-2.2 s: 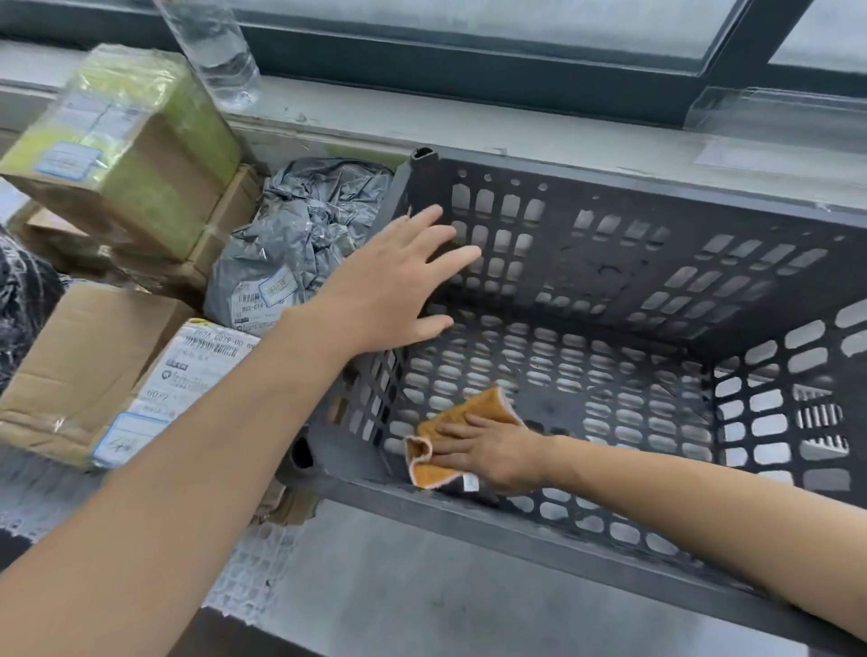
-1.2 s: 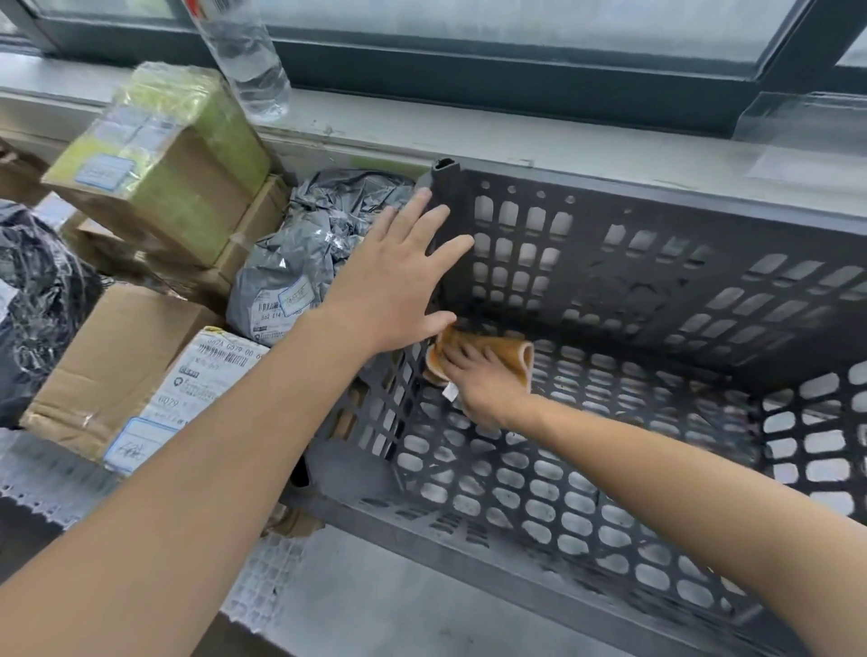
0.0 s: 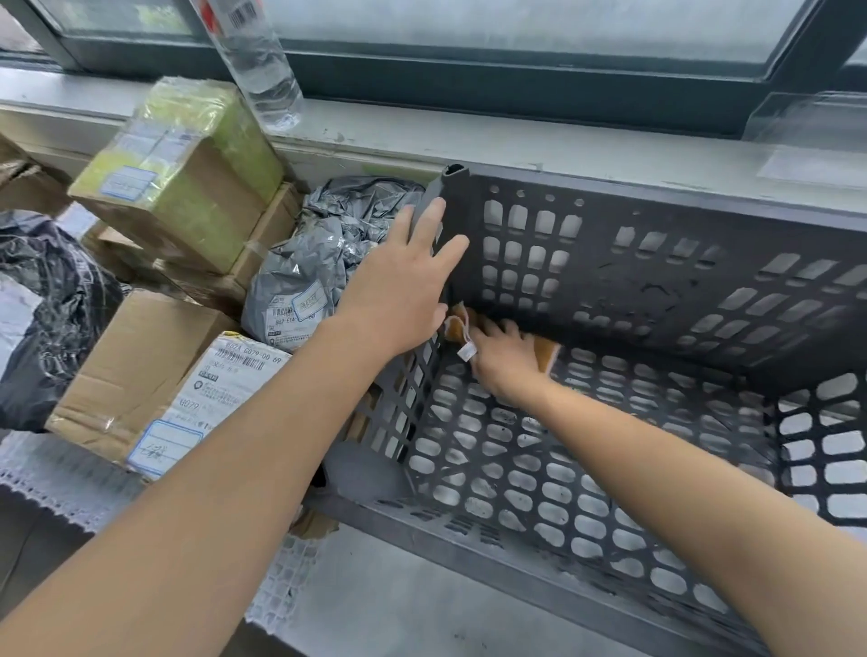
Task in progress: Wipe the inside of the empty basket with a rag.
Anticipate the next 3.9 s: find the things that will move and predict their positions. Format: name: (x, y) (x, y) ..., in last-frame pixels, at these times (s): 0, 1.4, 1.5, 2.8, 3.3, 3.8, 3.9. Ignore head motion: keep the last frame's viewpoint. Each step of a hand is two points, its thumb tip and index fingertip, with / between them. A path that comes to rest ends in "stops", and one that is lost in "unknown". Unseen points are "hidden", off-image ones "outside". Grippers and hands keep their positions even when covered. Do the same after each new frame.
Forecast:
orange rag with white trim: (504, 344) (550, 350) (571, 354) (782, 539) (769, 617) (781, 626) (757, 612)
left hand: (447, 300)/(462, 225) (440, 302)/(451, 239) (443, 302)/(454, 238) (464, 300)/(444, 259) (456, 308)/(436, 260) (520, 321)/(517, 264) (507, 331)/(513, 283)
right hand: (473, 354)/(465, 322) (562, 358)/(536, 331) (581, 365)/(556, 343) (813, 574)/(814, 573) (783, 638)/outside (754, 612)/(764, 638) (725, 583)/(740, 617)

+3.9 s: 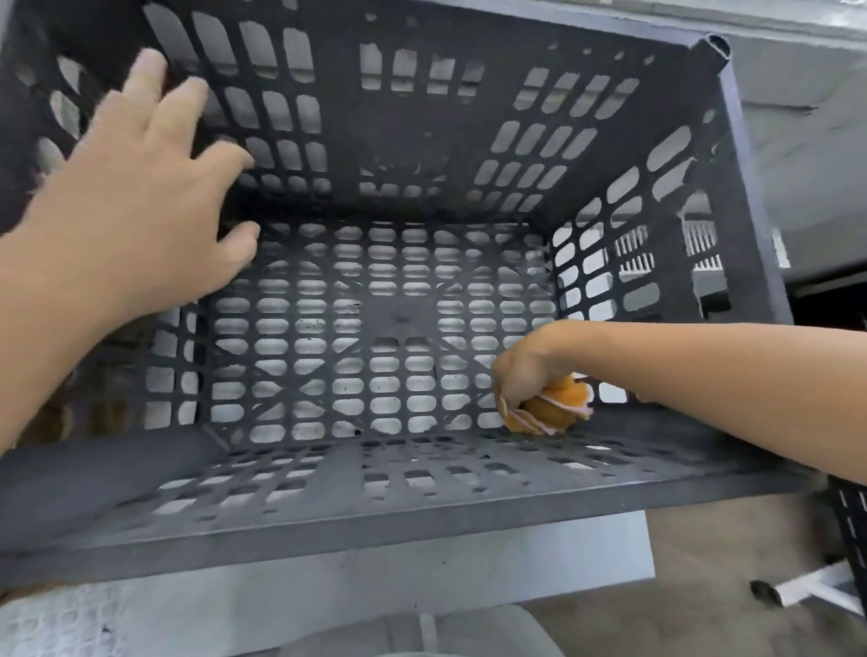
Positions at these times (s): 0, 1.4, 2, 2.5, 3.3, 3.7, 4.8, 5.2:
orange rag with white trim: (546, 404) (306, 430) (359, 240) (375, 295) (473, 260) (332, 269) (321, 319) (469, 293)
left hand: (238, 216)/(222, 145) (265, 290)/(270, 234) (285, 319)/(270, 239) (280, 310)/(270, 249) (276, 307)/(263, 246) (271, 304)/(251, 250) (258, 305)/(242, 208) (262, 301)/(244, 219)
right hand: (524, 392)/(536, 413) (337, 420)/(305, 436) (396, 253)/(377, 249) (356, 308)/(351, 274) (443, 277)/(438, 232) (296, 267)/(272, 224) (261, 305)/(234, 261) (469, 291)/(448, 252)

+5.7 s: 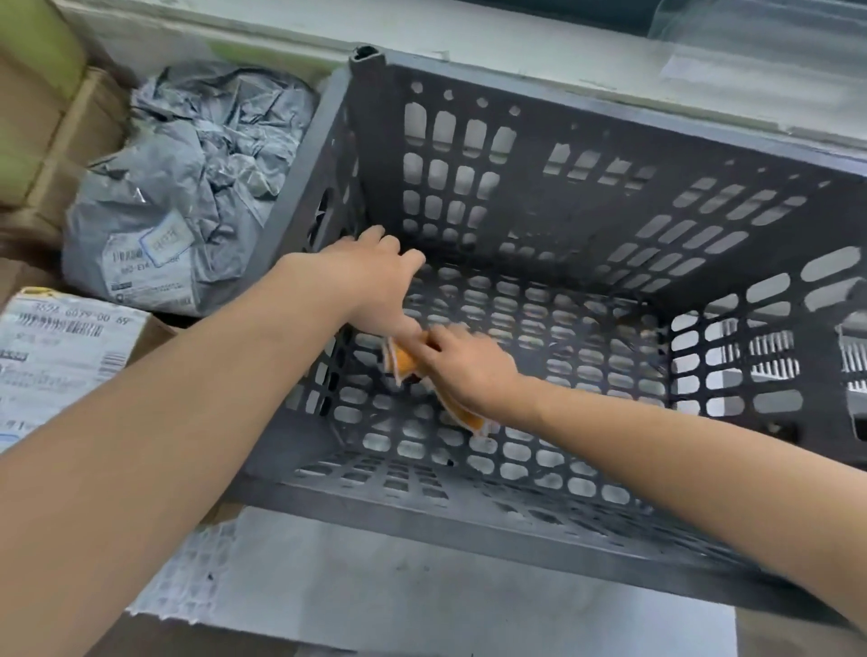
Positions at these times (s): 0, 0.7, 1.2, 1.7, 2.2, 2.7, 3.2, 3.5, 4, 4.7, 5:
orange rag with white trim: (438, 383) (656, 434) (394, 430) (617, 485) (401, 446) (399, 449) (369, 454) (333, 469) (523, 512) (816, 553) (847, 556)
left hand: (420, 325)/(418, 255) (427, 334)/(425, 266) (426, 323)/(423, 264) (430, 322)/(430, 259) (405, 295)/(402, 200) (378, 281)/(366, 182) (379, 271)/(364, 184) (381, 273)/(369, 183) (411, 309)/(418, 216) (548, 389)/(565, 297) (604, 419)/(619, 330)
right hand: (429, 366)/(398, 324) (637, 379)/(615, 351) (377, 412)/(343, 406) (573, 469)/(538, 474) (339, 447)/(359, 438) (304, 414)/(348, 435) (255, 389)/(339, 434) (267, 462)/(340, 471) (482, 543)/(511, 544) (737, 566)/(778, 564) (773, 563)/(795, 560)

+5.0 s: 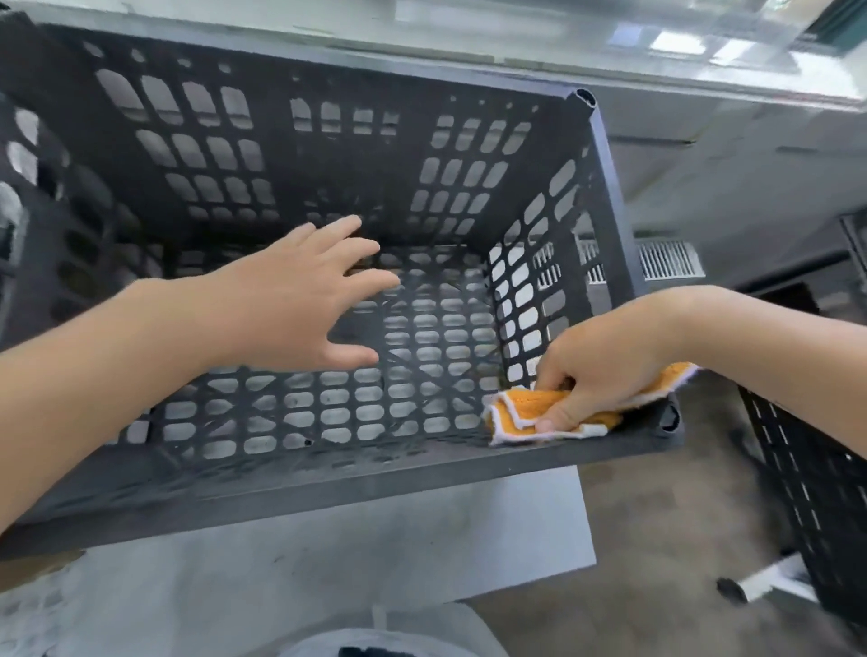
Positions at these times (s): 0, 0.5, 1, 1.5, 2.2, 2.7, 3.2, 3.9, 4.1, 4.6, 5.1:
orange rag with white trim: (580, 408) (511, 408) (455, 406) (470, 408) (356, 403) (313, 426) (263, 403) (192, 440) (225, 434) (336, 400) (361, 420)
left hand: (382, 354)/(395, 271) (358, 372)/(371, 291) (315, 370)/(328, 292) (310, 375)/(323, 297) (285, 359)/(294, 278) (244, 361)/(251, 281) (204, 323)/(199, 246) (212, 326)/(200, 261) (212, 322)/(202, 258) (241, 323)/(235, 264) (288, 324)/(289, 265)
right hand: (523, 432)/(560, 424) (446, 400)/(490, 396) (414, 428)/(424, 419) (419, 437)/(443, 432) (302, 415)/(322, 413) (252, 456)/(284, 447) (199, 417)/(234, 412) (139, 469)/(154, 466) (201, 469)/(204, 457) (301, 421)/(298, 414) (324, 437)/(331, 434)

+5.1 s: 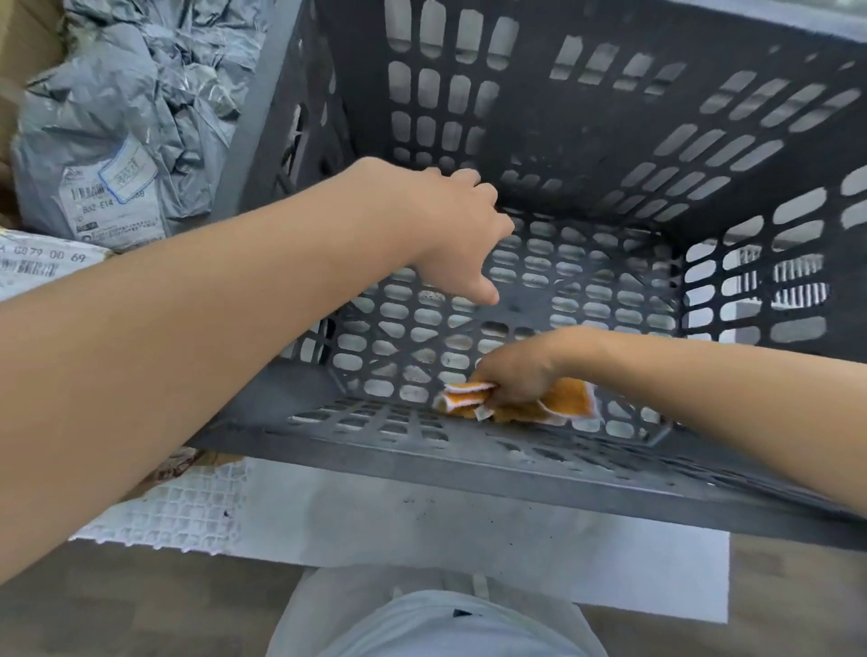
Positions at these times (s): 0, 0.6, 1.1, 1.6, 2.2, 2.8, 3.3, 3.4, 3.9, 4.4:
orange rag with white trim: (518, 400) (686, 435) (801, 460) (705, 442) (475, 403) (439, 389) (679, 439) (721, 447) (681, 441) (436, 395)
left hand: (495, 291)/(498, 226) (567, 339)/(579, 278) (608, 363)/(625, 295) (628, 366)/(644, 297) (494, 317)/(502, 246) (472, 315)/(477, 243) (596, 397)/(603, 312) (607, 410)/(609, 321) (569, 398)/(573, 303) (441, 296)/(417, 185)
right hand: (478, 406)/(483, 405) (683, 429)/(673, 420) (757, 457)/(762, 448) (658, 437)/(670, 434) (420, 400)/(432, 398) (396, 396)/(408, 393) (606, 441)/(622, 432) (651, 448)/(683, 436) (584, 420)/(604, 435) (344, 387)/(360, 388)

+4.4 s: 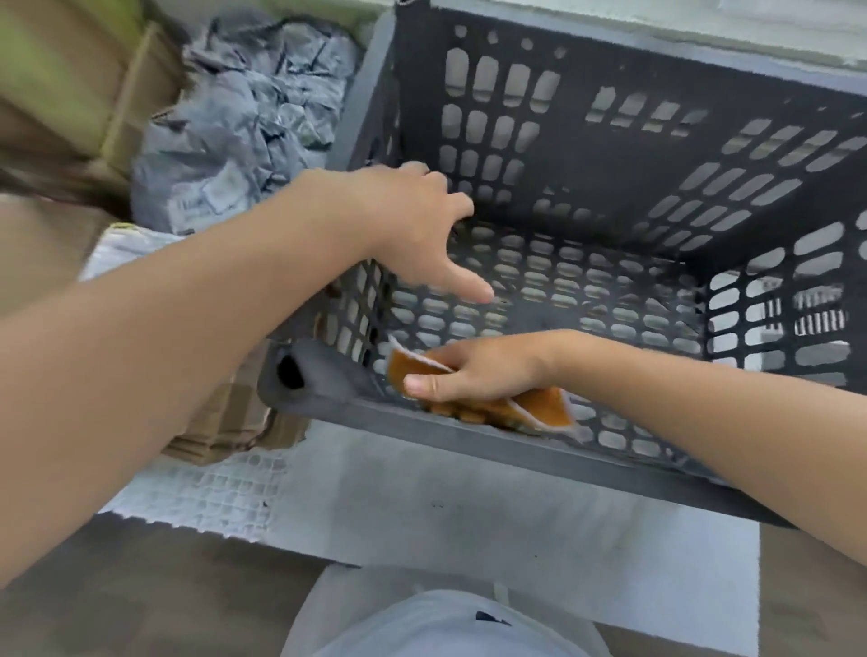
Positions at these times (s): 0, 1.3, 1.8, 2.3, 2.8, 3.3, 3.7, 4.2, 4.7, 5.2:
orange rag with white trim: (477, 393) (826, 463) (791, 418) (755, 251) (751, 253) outside outside outside outside outside
left hand: (490, 300)/(467, 207) (664, 348)/(629, 265) (654, 352)/(618, 280) (660, 326)/(620, 277) (669, 324)/(633, 280) (703, 333)/(663, 280) (695, 349)/(656, 290) (709, 394)/(674, 329) (712, 395)/(678, 328) (664, 358)/(631, 310)
right hand: (398, 379)/(406, 385) (740, 418)/(772, 430) (741, 384)/(759, 380) (723, 274)/(710, 259) (733, 269)/(726, 250) (843, 228)/outside outside outside (841, 428)/(835, 415) (828, 244)/(837, 209)

